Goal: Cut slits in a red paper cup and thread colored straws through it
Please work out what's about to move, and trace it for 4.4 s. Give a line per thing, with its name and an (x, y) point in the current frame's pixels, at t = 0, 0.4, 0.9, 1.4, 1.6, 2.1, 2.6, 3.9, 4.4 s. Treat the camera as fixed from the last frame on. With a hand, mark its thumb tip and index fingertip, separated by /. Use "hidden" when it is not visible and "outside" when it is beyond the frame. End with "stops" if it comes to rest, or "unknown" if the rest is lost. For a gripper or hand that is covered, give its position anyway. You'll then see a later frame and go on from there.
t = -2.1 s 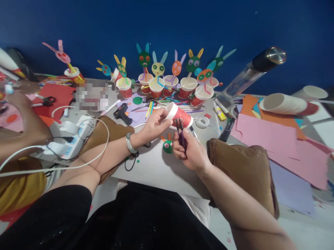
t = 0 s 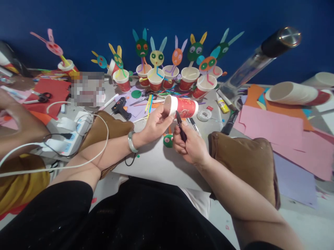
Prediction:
red paper cup: (181, 107) (182, 106) (181, 106) (178, 110) (178, 110) (178, 109) (178, 108) (176, 112) (174, 114)
dark purple thread snips: (181, 127) (183, 125) (187, 124) (188, 124) (188, 124) (189, 125) (189, 124) (187, 125) (186, 125)
right hand: (181, 115)/(177, 131) (183, 113)/(179, 130) (185, 112)/(182, 130) (185, 114)/(184, 129) stops

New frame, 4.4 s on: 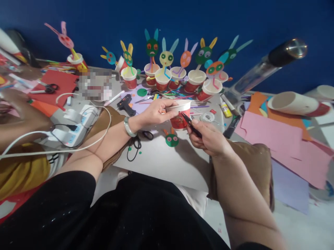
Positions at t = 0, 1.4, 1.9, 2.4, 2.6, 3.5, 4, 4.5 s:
red paper cup: (181, 114) (178, 118) (178, 116) (176, 120) (176, 121) (176, 121) (177, 120) (180, 117)
left hand: (180, 114)/(178, 114) (173, 117)/(181, 117) (172, 116)/(176, 114) (172, 120)/(187, 115) (172, 121)/(188, 115) (171, 122)/(187, 118) (171, 123)/(183, 122) (178, 117)/(175, 115)
right hand: (189, 117)/(189, 131) (186, 119)/(189, 132) (189, 119)/(190, 132) (187, 120)/(189, 134) (186, 121)/(189, 135) (185, 123)/(191, 136) (184, 123)/(191, 135) (188, 122)/(190, 135)

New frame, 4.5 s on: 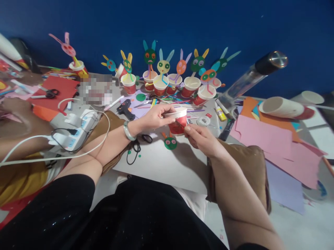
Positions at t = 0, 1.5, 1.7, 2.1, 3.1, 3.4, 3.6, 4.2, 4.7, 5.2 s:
red paper cup: (177, 120) (187, 114) (187, 113) (186, 113) (187, 116) (185, 115) (186, 116) (185, 117) (183, 116) (183, 116)
dark purple thread snips: (183, 126) (181, 122) (181, 121) (181, 121) (190, 129) (191, 130) (191, 130) (189, 131) stops
left hand: (176, 120)/(173, 118) (177, 117)/(174, 118) (176, 117)/(173, 118) (176, 117)/(174, 117) (185, 124)/(178, 127) (183, 127)/(181, 127) (183, 127)/(181, 127) (181, 129)/(181, 128) stops
right hand: (185, 125)/(188, 137) (181, 126)/(182, 132) (181, 126)/(181, 131) (181, 125)/(181, 130) (185, 129)/(185, 124) stops

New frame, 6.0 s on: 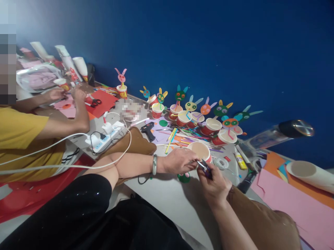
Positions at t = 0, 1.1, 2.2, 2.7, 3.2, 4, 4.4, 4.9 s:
red paper cup: (200, 153) (199, 153) (199, 153) (197, 149) (198, 147) (198, 146) (198, 148) (198, 155)
dark purple thread snips: (205, 169) (204, 170) (203, 169) (220, 170) (260, 182) (202, 177) (203, 176) (209, 177)
left hand: (197, 165)/(197, 163) (198, 168)/(196, 164) (200, 170)/(196, 164) (196, 160)/(193, 160) (195, 148)/(189, 149) (195, 144)/(189, 145) (189, 145)/(187, 147) (193, 160)/(189, 161)
right hand: (200, 166)/(202, 163) (199, 165)/(201, 163) (197, 164)/(201, 163) (214, 163)/(215, 162) (232, 177)/(237, 177) (205, 182)/(207, 183) (204, 180)/(204, 175) (198, 169)/(210, 150)

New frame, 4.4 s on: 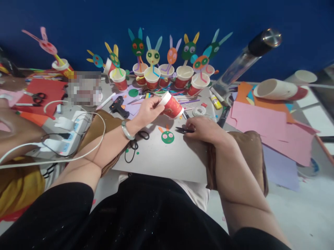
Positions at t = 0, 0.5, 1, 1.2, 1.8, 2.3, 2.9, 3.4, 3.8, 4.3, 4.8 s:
red paper cup: (172, 105) (174, 112) (181, 118) stops
left hand: (162, 106)/(162, 109) (171, 119)/(167, 122) (174, 128)/(172, 127) (174, 127)/(172, 126) (172, 126)/(174, 126) (172, 128)/(173, 127) (172, 127)/(174, 127) (172, 129)/(172, 129) stops
right hand: (187, 133)/(187, 129) (177, 126)/(186, 103) (175, 125)/(178, 105) (176, 125)/(180, 102) (175, 126)/(181, 110) (177, 127)/(184, 112) stops

